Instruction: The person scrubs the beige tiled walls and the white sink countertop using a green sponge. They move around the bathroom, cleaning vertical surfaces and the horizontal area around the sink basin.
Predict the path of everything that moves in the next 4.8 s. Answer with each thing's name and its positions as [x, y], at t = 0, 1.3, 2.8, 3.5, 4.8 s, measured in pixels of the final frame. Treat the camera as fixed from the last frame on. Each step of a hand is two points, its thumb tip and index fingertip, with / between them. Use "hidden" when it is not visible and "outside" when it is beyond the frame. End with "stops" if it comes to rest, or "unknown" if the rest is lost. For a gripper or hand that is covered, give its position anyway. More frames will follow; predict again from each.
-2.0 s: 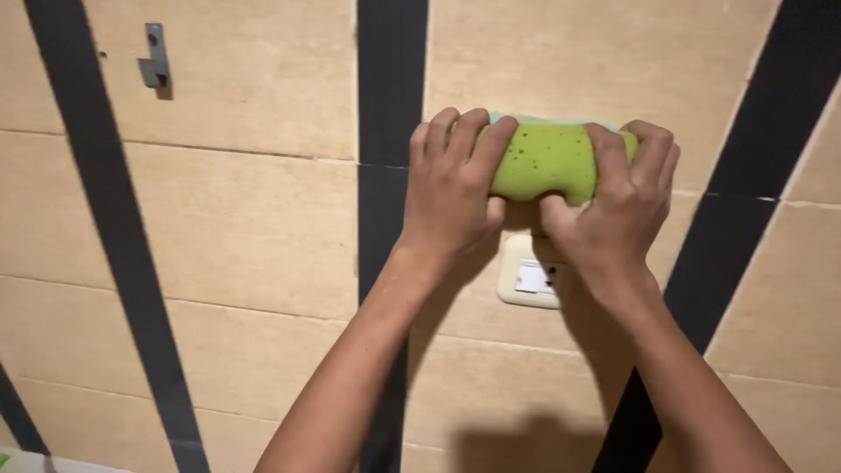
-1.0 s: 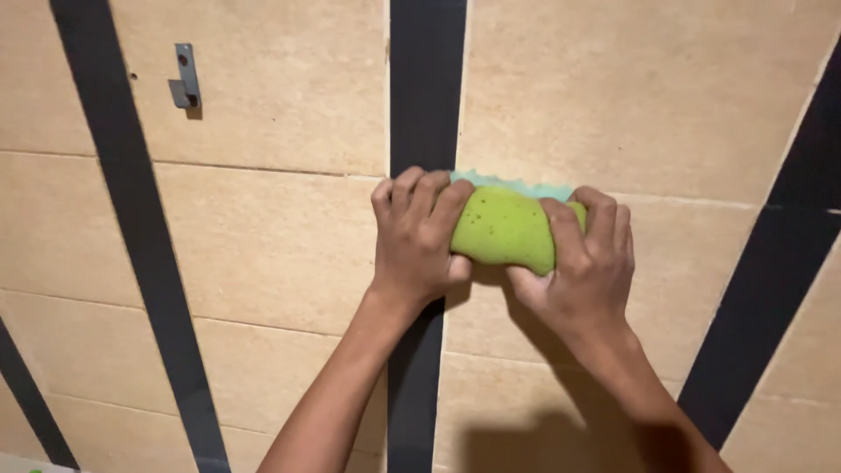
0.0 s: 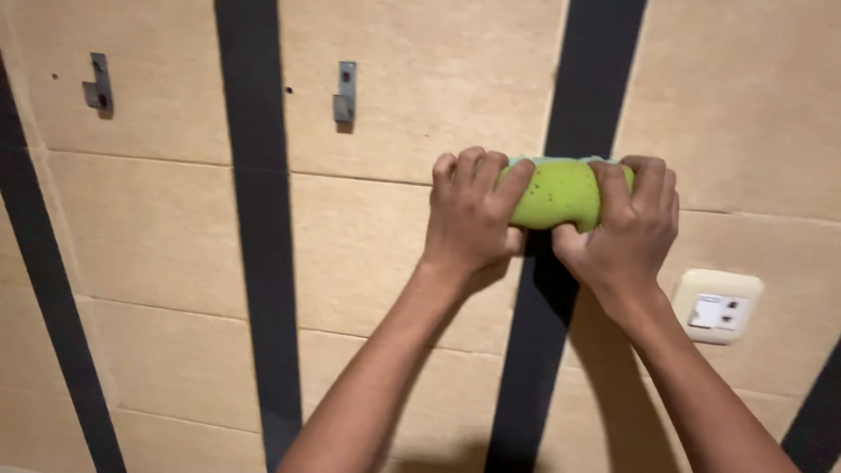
green sponge with pale blue scrub side: [559, 193] [532, 294] [412, 448] [408, 463] [360, 387]
left hand: [515, 212]/[526, 164] [495, 307]/[495, 269] [377, 448]/[383, 418] outside/[381, 439] [314, 408]/[331, 360]
right hand: [574, 220]/[590, 171] [552, 318]/[561, 273] outside/[436, 429] outside/[437, 443] [390, 428]/[388, 366]

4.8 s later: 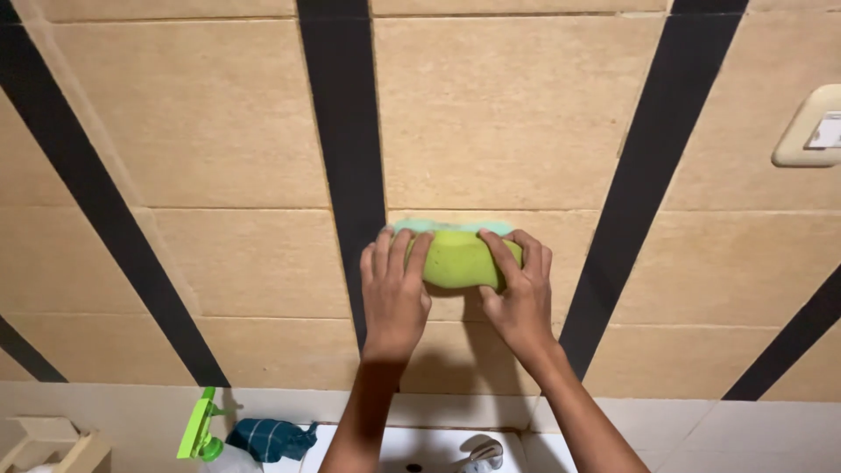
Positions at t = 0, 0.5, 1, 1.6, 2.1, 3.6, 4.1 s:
green sponge with pale blue scrub side: [456, 256] [516, 256] [577, 255] [662, 201] [582, 199] [468, 85] [559, 66]
left hand: [413, 282]/[426, 234] [466, 277]/[486, 231] [520, 276]/[547, 229] [613, 207]/[629, 170] [524, 211]/[547, 173] [404, 106]/[424, 37] [490, 98]/[522, 20]
right hand: [487, 290]/[484, 233] [547, 288]/[544, 232] [606, 286]/[610, 233] [672, 230]/[696, 190] [591, 231]/[610, 174] [496, 138]/[503, 47] [587, 118]/[607, 22]

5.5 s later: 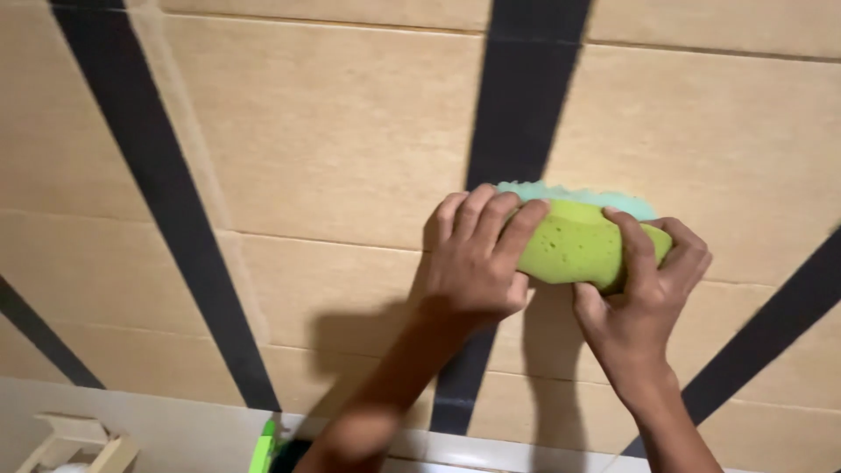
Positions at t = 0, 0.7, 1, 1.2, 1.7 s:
green sponge with pale blue scrub side: [574, 239] [404, 236] [342, 232] [319, 226] [294, 155]
left hand: [511, 264]/[541, 203] [349, 256]/[361, 203] [291, 251]/[300, 201] [269, 244]/[275, 194] [236, 176]/[246, 114]
right hand: [588, 283]/[609, 218] [426, 280]/[429, 214] [370, 275]/[361, 209] [348, 267]/[335, 201] [336, 203]/[305, 122]

